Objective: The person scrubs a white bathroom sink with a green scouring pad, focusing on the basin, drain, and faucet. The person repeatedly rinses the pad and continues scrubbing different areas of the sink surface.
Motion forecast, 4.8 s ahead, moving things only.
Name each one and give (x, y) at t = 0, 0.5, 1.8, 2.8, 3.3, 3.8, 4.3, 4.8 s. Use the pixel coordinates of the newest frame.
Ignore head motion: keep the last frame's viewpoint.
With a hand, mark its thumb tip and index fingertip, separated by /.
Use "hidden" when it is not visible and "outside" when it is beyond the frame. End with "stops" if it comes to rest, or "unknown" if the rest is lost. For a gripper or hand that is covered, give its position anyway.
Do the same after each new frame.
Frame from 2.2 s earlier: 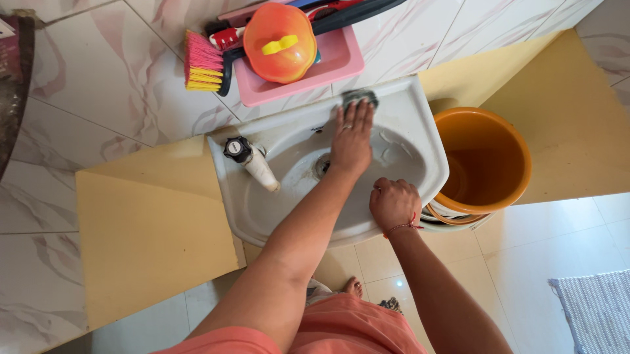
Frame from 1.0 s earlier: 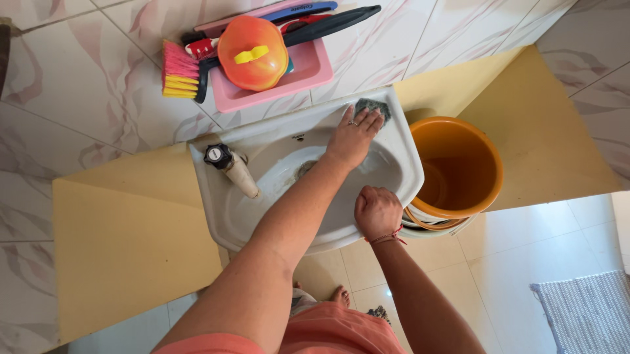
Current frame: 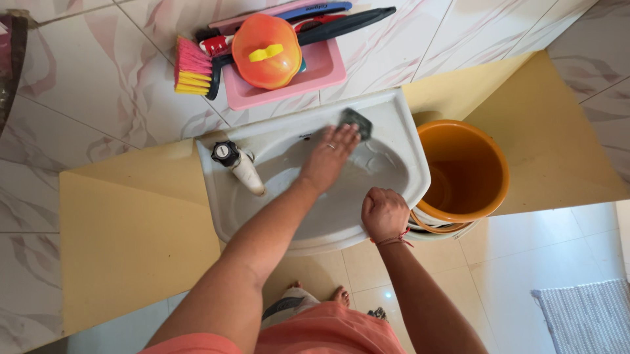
green scouring pad: (355, 124) (386, 158) (358, 159) (308, 200) (343, 182) (275, 178) (256, 202) (287, 163)
left hand: (340, 156)/(357, 132) (378, 156)/(390, 157) (348, 179)/(362, 163) (292, 210)/(310, 208) (340, 194)/(350, 189) (277, 192)/(275, 191) (257, 217)/(253, 217) (287, 180)/(288, 171)
right hand: (372, 195)/(370, 201) (374, 196)/(372, 196) (378, 196)/(374, 201) (378, 188)/(374, 191) stops

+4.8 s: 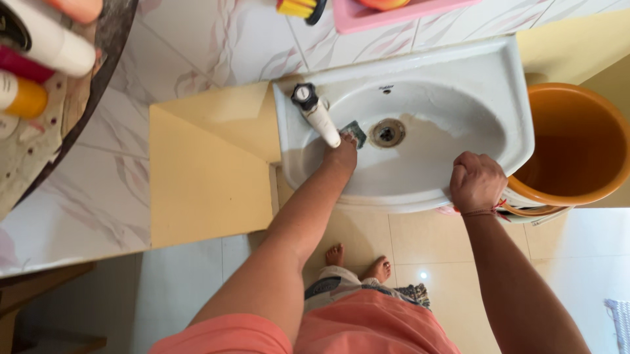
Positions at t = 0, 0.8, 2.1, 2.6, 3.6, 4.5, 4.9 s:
green scouring pad: (352, 135) (357, 135) (347, 182) (402, 185) (418, 182) (433, 140) (375, 139)
left hand: (351, 152)/(352, 143) (358, 148)/(359, 136) (332, 187)/(345, 188) (379, 195)/(404, 188) (395, 195)/(422, 189) (416, 159)/(436, 142) (377, 164)/(377, 146)
right hand: (463, 164)/(458, 170) (461, 166)/(457, 172) (461, 166)/(458, 171) (456, 172)/(454, 177) stops

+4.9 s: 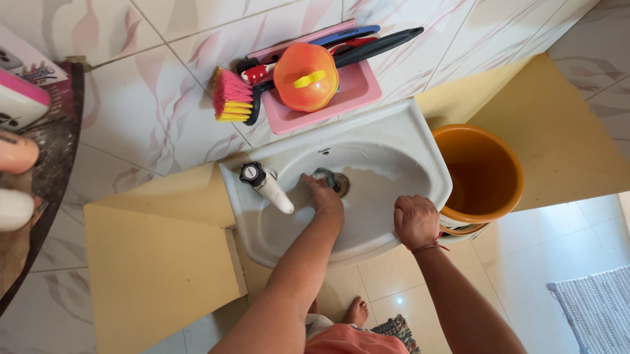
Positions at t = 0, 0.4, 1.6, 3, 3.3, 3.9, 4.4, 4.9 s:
green scouring pad: (324, 178) (299, 209) (360, 233) hidden hidden hidden hidden hidden
left hand: (331, 202)/(327, 184) (304, 227)/(303, 225) (283, 247)/(283, 243) (277, 244)/(276, 241) stops
right hand: (400, 207)/(399, 212) (397, 206)/(397, 210) (363, 233)/(364, 228) (297, 272)/(297, 258) (364, 243)/(366, 233) (339, 254)/(340, 246) (288, 261)/(292, 253) (362, 237)/(367, 236)

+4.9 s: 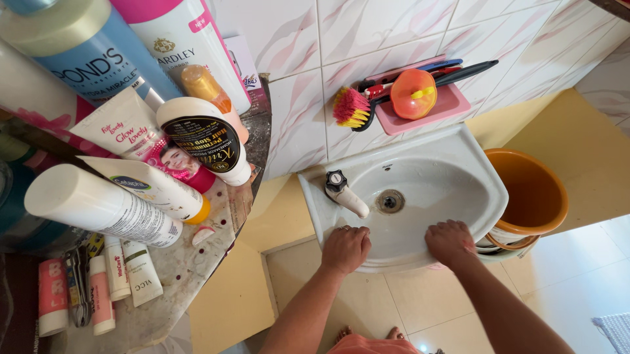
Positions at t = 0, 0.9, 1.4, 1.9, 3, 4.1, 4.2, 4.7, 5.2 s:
green scouring pad: hidden hidden hidden hidden hidden (462, 134) (462, 131) (378, 160) (380, 145)
left hand: (366, 236)/(365, 235) (361, 237)/(361, 236) (361, 236)/(360, 235) (361, 234)/(360, 234) (364, 228)/(359, 227) (355, 225)/(349, 202) (356, 225)/(350, 202) (354, 225)/(350, 206) (354, 225)/(350, 211)
right hand: (432, 235)/(433, 235) (401, 250)/(401, 250) (425, 248)/(421, 241) (366, 256)/(365, 252) (408, 253)/(404, 247) (454, 146)/(470, 127) (451, 139)/(465, 124) (383, 165)/(379, 158) (373, 169)/(376, 146)

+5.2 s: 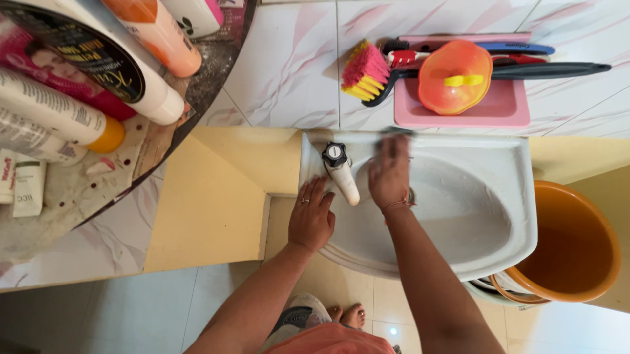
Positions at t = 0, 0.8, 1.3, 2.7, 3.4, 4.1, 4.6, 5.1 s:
green scouring pad: (396, 137) (391, 137) (507, 144) (419, 152) (408, 142) (503, 168) (507, 212) (501, 153)
right hand: (379, 161)/(390, 137) (379, 173)/(386, 142) (473, 148)/(505, 137) (395, 176)/(413, 152) (392, 166)/(403, 138) (479, 185)/(506, 164) (476, 226)/(508, 204) (466, 177)/(500, 150)

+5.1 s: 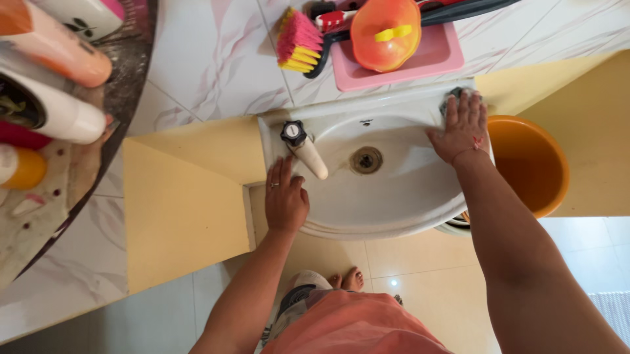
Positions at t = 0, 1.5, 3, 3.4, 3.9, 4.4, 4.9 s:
green scouring pad: (455, 99) (382, 216) (265, 126) (270, 135) (275, 181) (356, 188) hidden
left hand: (300, 188)/(300, 181) (296, 194)/(297, 185) (227, 208)/(228, 192) (238, 185)/(237, 168) (273, 187)/(262, 163) (294, 198)/(280, 159) (299, 199)/(286, 158)
right hand: (427, 131)/(453, 96) (377, 229)/(384, 212) (263, 161)/(261, 131) (267, 171)/(261, 136) (266, 216)/(269, 188) (354, 191)/(360, 185) (301, 156)/(312, 146)

